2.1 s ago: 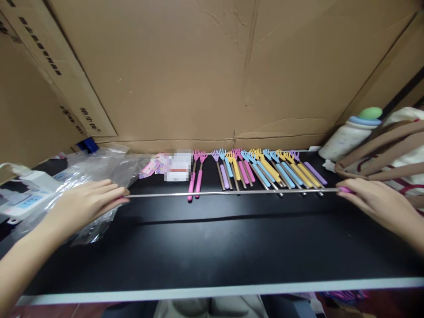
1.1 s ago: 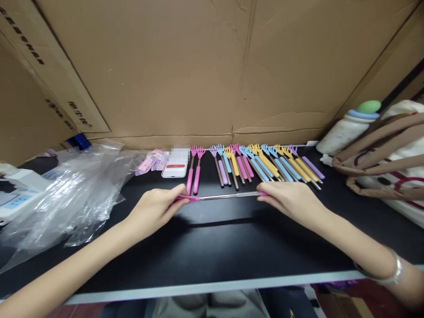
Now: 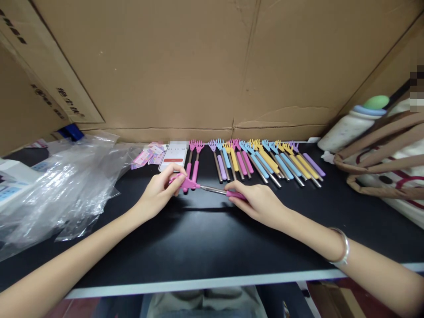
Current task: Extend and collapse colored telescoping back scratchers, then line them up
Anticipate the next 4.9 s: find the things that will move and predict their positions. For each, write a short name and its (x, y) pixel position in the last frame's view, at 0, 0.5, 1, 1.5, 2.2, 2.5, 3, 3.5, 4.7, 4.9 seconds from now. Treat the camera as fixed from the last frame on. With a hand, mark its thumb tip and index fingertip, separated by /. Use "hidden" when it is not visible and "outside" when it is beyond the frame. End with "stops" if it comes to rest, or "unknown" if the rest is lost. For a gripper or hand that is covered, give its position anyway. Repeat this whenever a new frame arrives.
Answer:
pink telescoping back scratcher: (211, 189) (212, 187) (207, 187) (205, 184) (216, 175) (217, 178) (210, 182) (210, 179) (207, 171) (206, 168)
left hand: (185, 175)/(183, 179) (188, 178)/(187, 177) (179, 170)/(176, 175) (177, 167)/(176, 171) (201, 210)/(211, 215) (200, 211)/(212, 213) (201, 211)/(208, 212) (201, 211)/(209, 210) (202, 215)/(217, 204) (201, 211)/(215, 200)
right hand: (231, 197)/(227, 192) (230, 198)/(227, 193) (230, 201)/(226, 193) (234, 203)/(220, 198) (229, 196)/(221, 192) (226, 197)/(220, 192) (210, 218)/(212, 207) (214, 212)/(213, 208) (219, 202)/(208, 189) (219, 202)/(210, 189)

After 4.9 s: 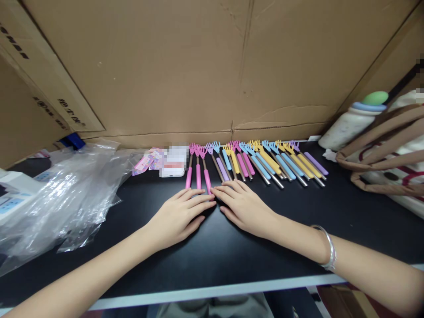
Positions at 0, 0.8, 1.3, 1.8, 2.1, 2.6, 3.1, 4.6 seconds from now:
left hand: (203, 216)/(217, 204) (201, 212)/(213, 198) (205, 218)/(216, 215) (204, 219)/(216, 217) (203, 218)/(215, 215) (203, 218)/(215, 214) (203, 218)/(214, 215) (202, 217)/(215, 200)
right hand: (221, 206)/(211, 193) (222, 206)/(214, 197) (222, 206)/(216, 201) (223, 207)/(215, 201) (224, 207)/(215, 201) (224, 208)/(215, 201) (225, 211)/(214, 202) (224, 200)/(217, 182)

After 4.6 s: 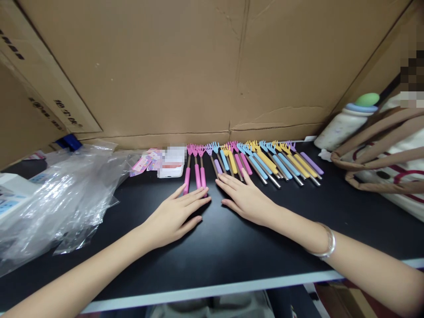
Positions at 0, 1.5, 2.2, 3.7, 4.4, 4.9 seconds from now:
purple scratcher claw with metal rod: (213, 165) (213, 181) (214, 184) (238, 195) (224, 218) (213, 215)
purple handle sleeve: (219, 170) (220, 192) (224, 199) (275, 199) (254, 199) (238, 193)
left hand: (200, 217)/(213, 200) (200, 216)/(211, 203) (201, 216)/(212, 206) (197, 210)/(202, 214) (202, 220)/(208, 221) (194, 222)/(197, 219)
right hand: (221, 199)/(215, 182) (218, 215)/(219, 210) (222, 213)/(223, 209) (276, 211)/(279, 210) (266, 209)/(263, 209) (249, 203)/(248, 202)

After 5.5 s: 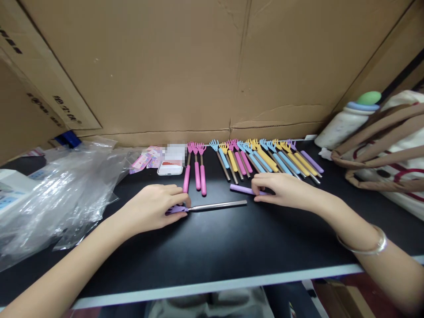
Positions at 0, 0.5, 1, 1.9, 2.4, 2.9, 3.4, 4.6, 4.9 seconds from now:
purple scratcher claw with metal rod: (207, 207) (207, 207) (207, 207) (204, 200) (195, 185) stops
purple handle sleeve: (248, 191) (246, 190) (245, 190) (240, 181) (241, 168) (251, 174) (250, 176) stops
left hand: (184, 211)/(185, 208) (190, 210)/(191, 207) (190, 207)/(192, 207) (192, 200)/(195, 196) (180, 188)/(184, 184) (177, 185)/(182, 181) (176, 182)/(181, 178) (177, 184)/(183, 180) (177, 185)/(183, 181)
right hand: (256, 198)/(260, 197) (248, 192)/(250, 189) (245, 191)/(249, 190) (244, 184)/(242, 181) (240, 170)/(236, 166) (249, 175)/(242, 166) (247, 179)/(241, 174) (242, 181)/(235, 177) (241, 182)/(235, 176)

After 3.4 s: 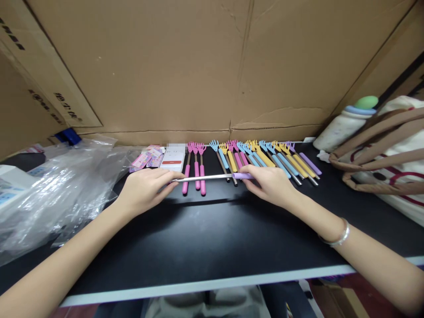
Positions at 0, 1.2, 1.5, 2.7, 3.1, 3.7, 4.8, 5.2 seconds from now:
purple scratcher claw with metal rod: (192, 179) (194, 182) (194, 182) (194, 183) (194, 183) (196, 183) (198, 188) (201, 192)
purple handle sleeve: (249, 177) (248, 180) (248, 180) (249, 180) (249, 179) (250, 180) (251, 189) (254, 194)
left hand: (176, 181)/(181, 177) (177, 183)/(182, 179) (177, 184)/(183, 180) (175, 184)/(184, 179) (174, 185)/(184, 179) (177, 186)/(184, 180) (179, 188)/(189, 181) (180, 190)/(191, 183)
right hand: (246, 179)/(241, 175) (241, 181)/(234, 177) (240, 182)/(234, 176) (240, 183)/(235, 176) (241, 183)/(235, 176) (241, 183)/(235, 177) (244, 193)/(237, 193) (247, 199)/(239, 204)

